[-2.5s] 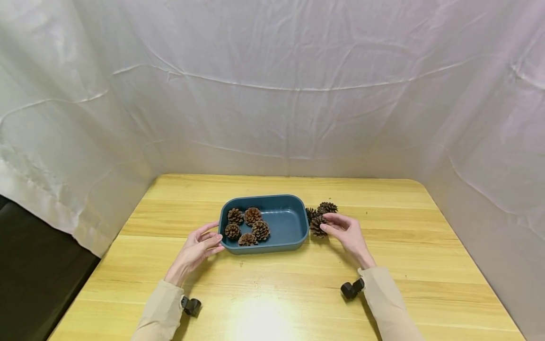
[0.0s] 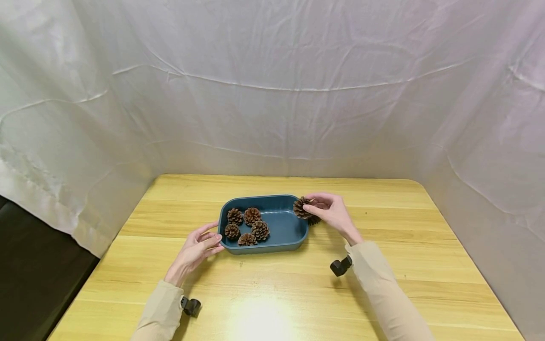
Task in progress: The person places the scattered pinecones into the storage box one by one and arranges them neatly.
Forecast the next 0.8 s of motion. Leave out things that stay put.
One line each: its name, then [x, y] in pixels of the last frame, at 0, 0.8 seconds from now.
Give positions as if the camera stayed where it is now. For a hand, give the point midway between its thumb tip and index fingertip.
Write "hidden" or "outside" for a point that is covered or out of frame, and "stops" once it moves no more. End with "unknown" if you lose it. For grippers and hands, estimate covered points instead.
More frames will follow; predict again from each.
brown pinecone: [302, 207] [291, 205]
right hand: [306, 202] [295, 200]

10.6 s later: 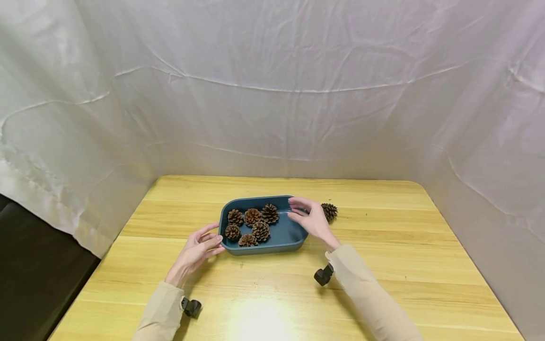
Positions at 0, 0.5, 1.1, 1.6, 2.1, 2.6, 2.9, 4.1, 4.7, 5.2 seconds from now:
right hand: [291, 207] [305, 209] [329, 212] [339, 216] [339, 217] [337, 215] stops

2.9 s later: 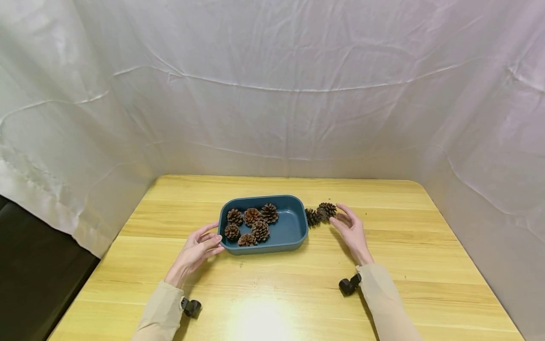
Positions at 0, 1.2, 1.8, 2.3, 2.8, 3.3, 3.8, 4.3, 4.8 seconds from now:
brown pinecone: [327, 212] [327, 215] [330, 216] [333, 215] [335, 214] [336, 212] [336, 209] [336, 206] [332, 206]
right hand: [336, 212] [333, 214] [332, 213] [335, 212] [337, 210] [337, 210] [341, 205] [344, 202] [339, 204]

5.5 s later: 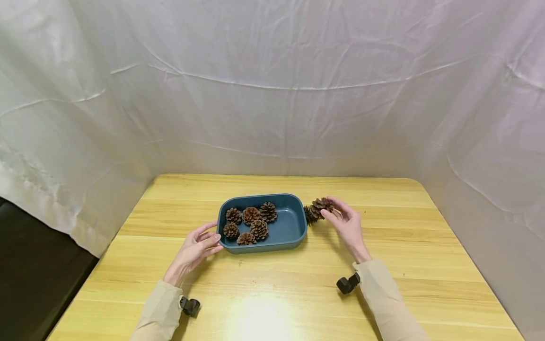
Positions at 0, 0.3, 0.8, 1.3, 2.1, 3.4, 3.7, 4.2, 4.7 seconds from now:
brown pinecone: [321, 208] [315, 210] [306, 212] [297, 215] [287, 223] [280, 228] stops
right hand: [327, 205] [322, 207] [311, 210] [301, 213] [289, 220] [282, 226] [282, 226] [282, 229] [281, 230]

